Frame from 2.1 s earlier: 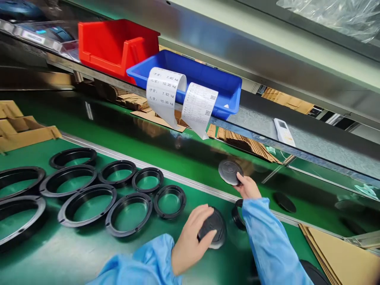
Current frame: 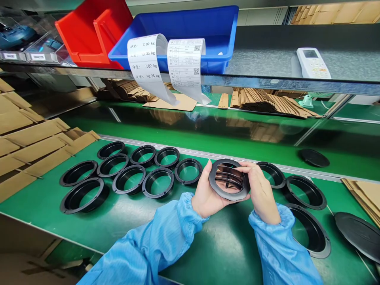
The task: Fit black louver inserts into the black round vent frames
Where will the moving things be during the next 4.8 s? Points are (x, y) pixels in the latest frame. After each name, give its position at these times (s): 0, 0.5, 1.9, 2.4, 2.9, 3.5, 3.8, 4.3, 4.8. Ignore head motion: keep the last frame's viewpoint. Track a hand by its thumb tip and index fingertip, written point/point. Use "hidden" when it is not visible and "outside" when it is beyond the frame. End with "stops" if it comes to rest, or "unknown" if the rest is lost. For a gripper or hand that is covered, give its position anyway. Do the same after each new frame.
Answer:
black round louver insert: (229, 180) (221, 170) (219, 172) (231, 184) (230, 183) (229, 182) (229, 182) (228, 181) (226, 180)
left hand: (210, 161)/(238, 168) (203, 156)/(227, 158) (209, 171)/(222, 156) (217, 167)/(231, 170) (217, 166)/(229, 169) (221, 173)/(230, 160) (220, 170)/(230, 161) (216, 165)/(228, 167) (213, 163)/(228, 167)
right hand: (252, 171)/(236, 171) (255, 173)/(255, 166) (236, 177)/(236, 173) (245, 177)/(233, 174) (247, 176)/(236, 174) (247, 177)/(234, 174) (247, 177)/(235, 175) (246, 175)/(234, 173) (245, 175)/(232, 170)

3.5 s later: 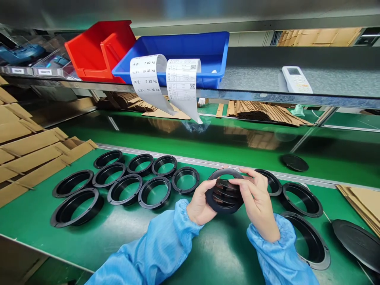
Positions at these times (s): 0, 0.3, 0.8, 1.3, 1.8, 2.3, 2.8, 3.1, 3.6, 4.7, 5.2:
black round louver insert: (226, 191) (225, 190) (225, 190) (223, 188) (222, 188) (220, 187) (220, 189) (222, 190) (217, 185) (285, 238) (285, 238)
left hand: (217, 181)/(226, 168) (216, 178)/(226, 170) (212, 173)/(224, 175) (210, 171)/(224, 175) (207, 169)/(226, 176) (210, 173)/(220, 171) (210, 177)/(220, 164) (212, 181)/(223, 166) (210, 168)/(222, 169) (259, 272)/(263, 279) (254, 263)/(256, 270)
right hand: (242, 185)/(230, 182) (242, 184)/(231, 183) (242, 183)/(230, 181) (241, 183)/(228, 178) (239, 185)/(225, 175) (236, 193)/(226, 178) (244, 192)/(231, 179) (246, 192)/(232, 181) (208, 205)/(218, 177) (280, 234)/(297, 207) (289, 174)/(287, 173)

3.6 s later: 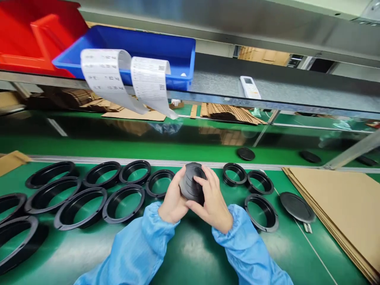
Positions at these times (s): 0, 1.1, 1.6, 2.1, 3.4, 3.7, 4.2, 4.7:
black round louver insert: (194, 183) (250, 217) stops
black round louver insert: (246, 154) (246, 154) (246, 154) (230, 140) (196, 208) (199, 204) (200, 201) (198, 204)
left hand: (186, 167)/(197, 167) (234, 251)/(237, 256) (230, 245)/(232, 250) unknown
right hand: (186, 203)/(194, 175) (247, 214)/(258, 189) (252, 164)/(251, 164) (236, 146)/(238, 149) (223, 192)/(208, 191) (225, 190)/(210, 190) (224, 190)/(209, 190) (227, 194)/(211, 192)

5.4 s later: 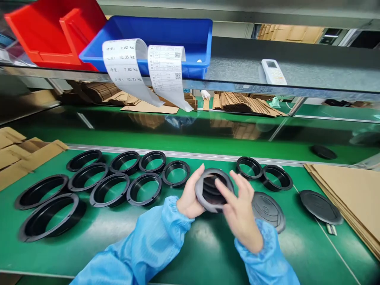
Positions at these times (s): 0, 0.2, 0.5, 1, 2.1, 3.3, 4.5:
black round louver insert: (214, 190) (217, 194) (235, 185) (241, 170) (244, 171) stops
black round louver insert: (320, 207) (320, 207) (320, 207) (320, 207) (320, 207) (221, 191) (224, 194)
left hand: (205, 167)/(223, 173) (210, 171)/(224, 175) (214, 176)/(231, 182) (245, 225)/(245, 229) (244, 223)/(239, 227) (205, 174)/(228, 178) (208, 176)/(223, 174)
right hand: (226, 205)/(219, 183) (212, 219)/(218, 183) (229, 198)/(235, 163) (233, 177)/(242, 158) (339, 179)/(336, 187) (235, 192)/(227, 180) (245, 189)/(230, 187)

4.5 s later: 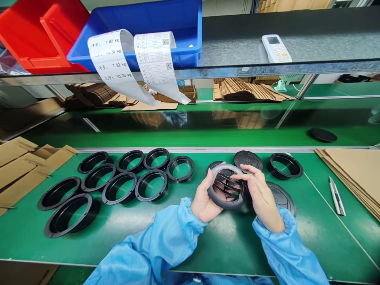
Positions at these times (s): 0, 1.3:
left hand: (210, 169)/(226, 166) (201, 168)/(224, 165)
right hand: (249, 180)/(234, 178) (236, 197)/(231, 173)

